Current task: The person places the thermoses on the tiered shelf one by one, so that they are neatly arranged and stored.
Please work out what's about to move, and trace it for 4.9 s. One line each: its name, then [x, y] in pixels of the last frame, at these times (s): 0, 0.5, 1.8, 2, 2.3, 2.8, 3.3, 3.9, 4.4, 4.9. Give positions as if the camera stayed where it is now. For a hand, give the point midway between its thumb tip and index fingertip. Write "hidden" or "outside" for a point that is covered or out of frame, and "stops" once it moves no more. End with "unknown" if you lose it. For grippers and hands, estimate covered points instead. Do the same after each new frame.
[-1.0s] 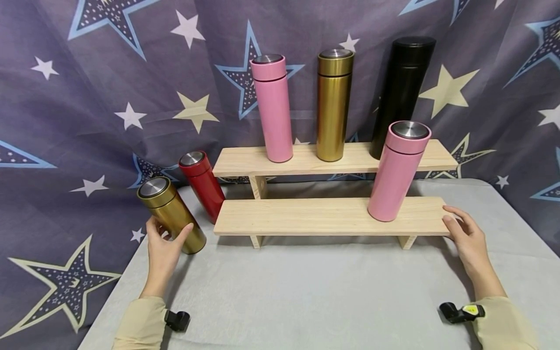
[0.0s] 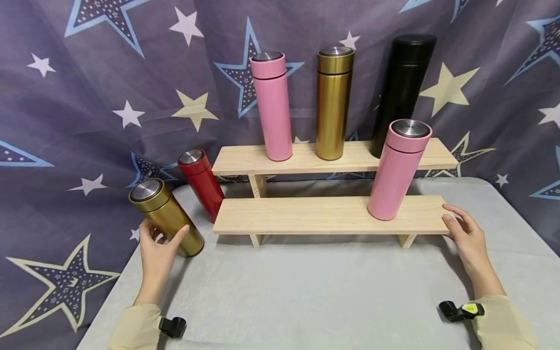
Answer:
short gold thermos: [168, 218] [160, 214] [188, 208] [196, 208] [207, 206] [234, 197] [263, 187] [287, 179] [310, 173] [329, 173]
left hand: [167, 219] [163, 217] [190, 213] [198, 214] [210, 212] [234, 204] [260, 194] [284, 184] [304, 178] [322, 178]

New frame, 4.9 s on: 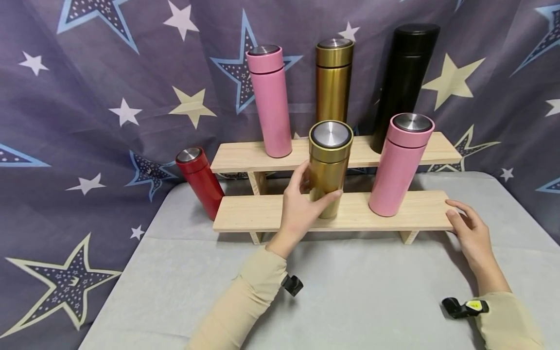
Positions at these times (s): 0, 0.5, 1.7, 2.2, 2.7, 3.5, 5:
short gold thermos: [329, 170] [338, 169] stops
left hand: [321, 175] [331, 174] [334, 172] [331, 170] [331, 170] [313, 181] [223, 202]

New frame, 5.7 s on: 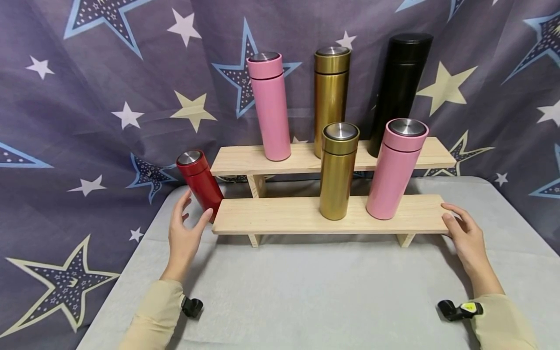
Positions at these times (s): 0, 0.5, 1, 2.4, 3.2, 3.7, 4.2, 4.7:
red thermos: [201, 187] [201, 187] [201, 186] [198, 189] [191, 191] [182, 190] [174, 185] [175, 180]
left hand: [196, 199] [194, 191] [196, 185] [195, 184] [186, 186] [177, 185] [169, 181] [172, 177]

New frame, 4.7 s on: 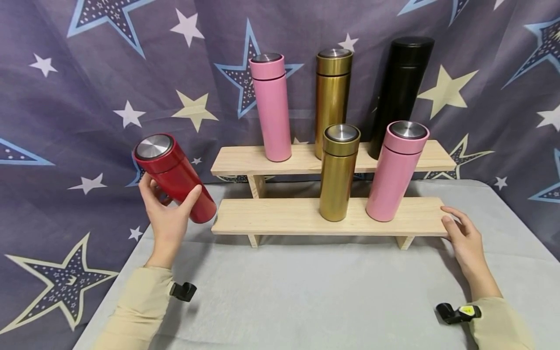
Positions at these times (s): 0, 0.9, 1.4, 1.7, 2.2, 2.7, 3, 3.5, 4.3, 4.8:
red thermos: [177, 179] [201, 179] [217, 181] [222, 181] [237, 179] [256, 177] [265, 177] [278, 178] stops
left hand: [173, 176] [197, 177] [213, 181] [219, 182] [233, 180] [252, 178] [260, 176] [272, 175] [275, 171] [273, 170]

